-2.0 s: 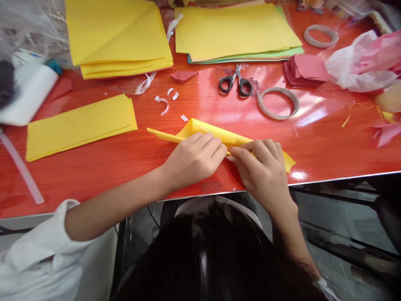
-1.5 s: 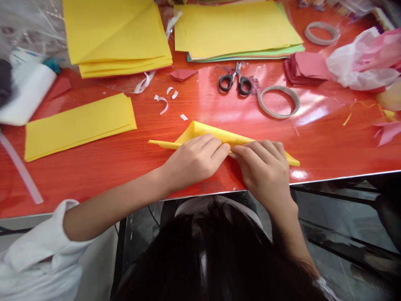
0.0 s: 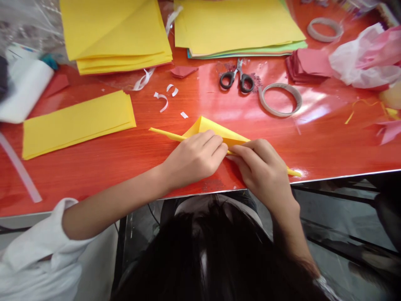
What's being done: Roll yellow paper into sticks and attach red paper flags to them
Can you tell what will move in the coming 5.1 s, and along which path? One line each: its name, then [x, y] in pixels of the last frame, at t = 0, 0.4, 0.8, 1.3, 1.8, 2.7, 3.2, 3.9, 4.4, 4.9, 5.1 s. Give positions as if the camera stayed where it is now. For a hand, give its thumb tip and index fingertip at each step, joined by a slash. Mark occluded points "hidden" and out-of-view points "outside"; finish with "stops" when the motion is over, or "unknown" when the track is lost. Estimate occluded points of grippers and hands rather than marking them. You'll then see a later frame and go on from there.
yellow paper sheet rolled into a stick: [228, 142] [230, 144] [231, 144] [232, 145] stops
right hand: [233, 158]/[228, 152] [235, 157]/[232, 156] [237, 157]/[232, 157] [237, 156]/[234, 157] [235, 157]/[234, 155] [237, 157]/[233, 159] [239, 158]/[231, 156] [239, 157]/[234, 156] [240, 157]/[235, 154] [243, 156]/[240, 158] [239, 157]/[238, 157]

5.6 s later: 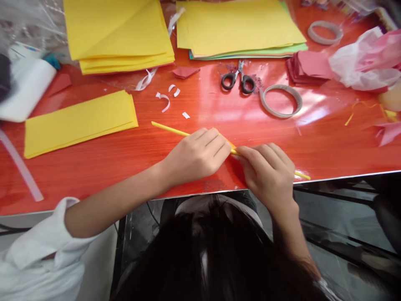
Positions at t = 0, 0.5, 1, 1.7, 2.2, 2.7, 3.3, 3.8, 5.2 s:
left hand: [226, 150]/[221, 149] [225, 150]/[222, 148] [227, 153]/[225, 149] [227, 155]/[234, 145] [227, 156]/[228, 150] [227, 155]/[225, 151] [226, 153]/[226, 148] [225, 152]/[225, 147] [219, 148]/[204, 149]
right hand: [239, 157]/[236, 153] [238, 158]/[236, 153] [236, 158]/[236, 153] [239, 158]/[237, 153] [239, 159]/[238, 154] [237, 159]/[237, 155] [238, 159]/[239, 157] [235, 160]/[235, 140] [240, 155]/[246, 143]

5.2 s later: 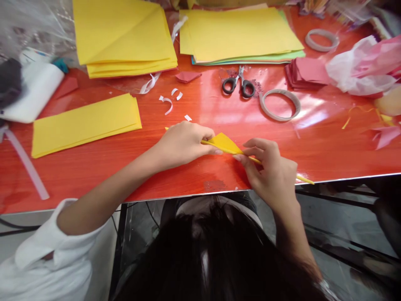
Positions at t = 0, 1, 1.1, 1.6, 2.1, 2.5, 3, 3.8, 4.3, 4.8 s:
right hand: [240, 156]/[246, 145] [243, 155]/[234, 148] [243, 156]/[233, 150] [234, 160]/[233, 152] [237, 157]/[234, 153] [238, 158]/[236, 151] [237, 159]/[236, 153] [240, 154]/[242, 147] [244, 151]/[244, 140] [249, 150]/[246, 141]

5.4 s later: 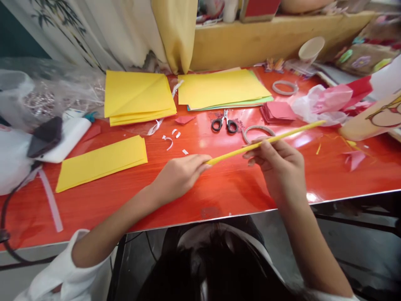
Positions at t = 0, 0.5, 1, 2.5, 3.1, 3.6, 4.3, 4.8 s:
yellow paper sheet rolled into a stick: [251, 148] [266, 139] [220, 169] [215, 195] [236, 186] [238, 182] [248, 194] [243, 190]
small red paper flag: [184, 120] [184, 120] [184, 120] [184, 120] [183, 121] [201, 124] [202, 123] [203, 131]
left hand: [209, 169]/[212, 165] [205, 163]/[207, 176] [185, 130]/[185, 132] [183, 127]/[189, 138] [181, 124]/[183, 126] [195, 129]/[197, 128] [200, 137]/[205, 133] [202, 137]/[207, 134]
right hand: [263, 143]/[255, 142] [253, 83]/[245, 89] [188, 144]/[189, 150] [188, 148]/[182, 153] [200, 139]/[197, 139] [202, 135]/[200, 136] [202, 136]/[204, 144] [206, 136]/[207, 144]

